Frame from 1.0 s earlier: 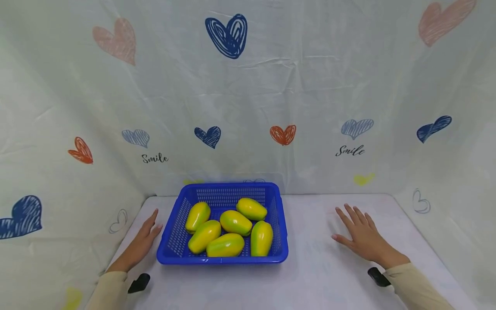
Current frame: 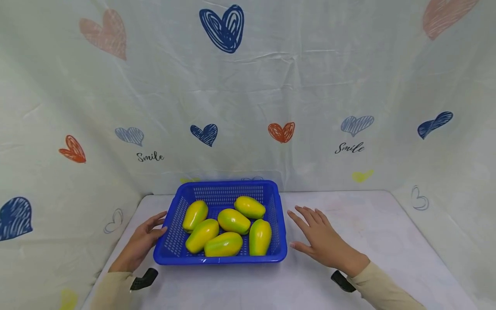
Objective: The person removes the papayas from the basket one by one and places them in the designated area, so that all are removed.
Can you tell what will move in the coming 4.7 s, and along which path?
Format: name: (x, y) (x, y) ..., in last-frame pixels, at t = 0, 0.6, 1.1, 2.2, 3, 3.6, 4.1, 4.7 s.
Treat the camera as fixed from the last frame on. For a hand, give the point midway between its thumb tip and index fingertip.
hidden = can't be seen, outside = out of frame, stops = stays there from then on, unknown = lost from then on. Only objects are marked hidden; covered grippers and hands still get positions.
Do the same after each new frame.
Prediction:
yellow-green papaya: (260, 238) (260, 238) (260, 238) (256, 239) (257, 237) (265, 224) (294, 212) (317, 217)
right hand: (288, 230) (269, 229) (259, 228) (252, 244) (253, 243) (261, 228) (291, 216) (315, 219)

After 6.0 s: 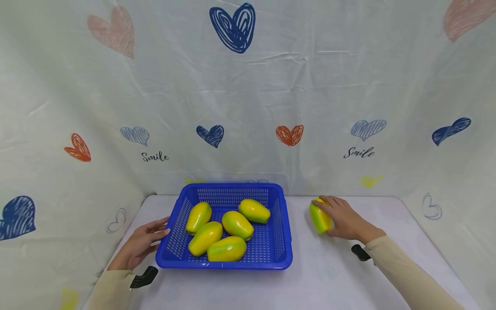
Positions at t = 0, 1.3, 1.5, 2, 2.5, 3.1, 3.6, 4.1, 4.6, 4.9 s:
right hand: (318, 219) (317, 215) (317, 216) (315, 215) (304, 208) (281, 206) (262, 204) (251, 206) (245, 211) (246, 212)

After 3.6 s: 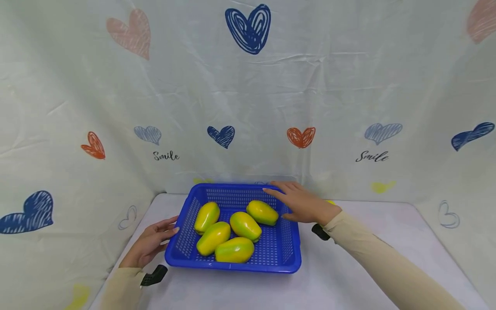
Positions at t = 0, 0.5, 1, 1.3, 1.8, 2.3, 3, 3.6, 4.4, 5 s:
yellow-green papaya: (262, 213) (262, 213) (261, 213) (261, 214) (263, 217) (264, 219) (266, 220) (278, 208) (327, 206) (349, 211)
right hand: (271, 206) (260, 208) (253, 212) (254, 214) (259, 219) (260, 222) (262, 222) (275, 210) (325, 208) (347, 214)

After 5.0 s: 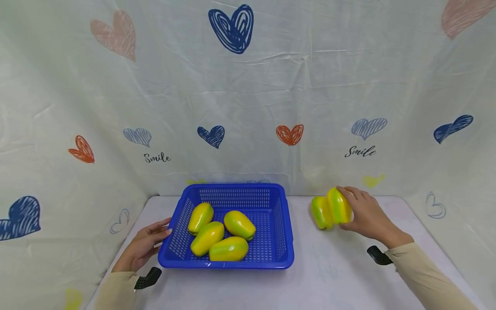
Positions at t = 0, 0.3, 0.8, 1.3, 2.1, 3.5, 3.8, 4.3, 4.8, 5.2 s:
yellow-green papaya: (339, 207) (343, 207) (345, 211) stops
right hand: (338, 209) (342, 210) (344, 215) (343, 217) (342, 216) (349, 218) (346, 217) (348, 218) (339, 210) (316, 205)

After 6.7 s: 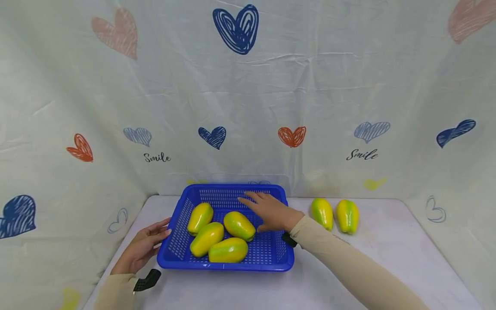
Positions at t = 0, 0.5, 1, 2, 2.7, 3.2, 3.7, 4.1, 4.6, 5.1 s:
yellow-green papaya: (239, 226) (239, 226) (239, 226) (249, 217) (285, 207) (318, 212) (347, 220) (366, 221) (377, 222) (376, 224)
right hand: (244, 218) (236, 224) (232, 229) (244, 219) (283, 209) (319, 213) (348, 224) (366, 225) (378, 226) (377, 227)

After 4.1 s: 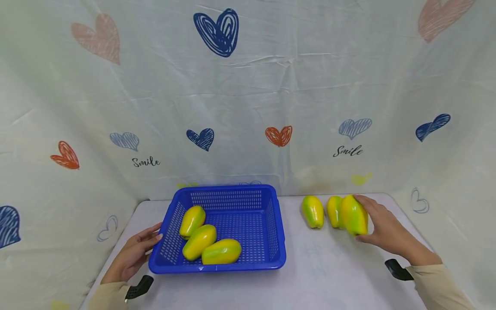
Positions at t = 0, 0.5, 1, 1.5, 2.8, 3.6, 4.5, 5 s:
yellow-green papaya: (353, 216) (365, 216) (364, 218) (362, 218) (359, 215) stops
right hand: (354, 220) (366, 220) (365, 221) (363, 221) (363, 219) (356, 214) (314, 216) (288, 220)

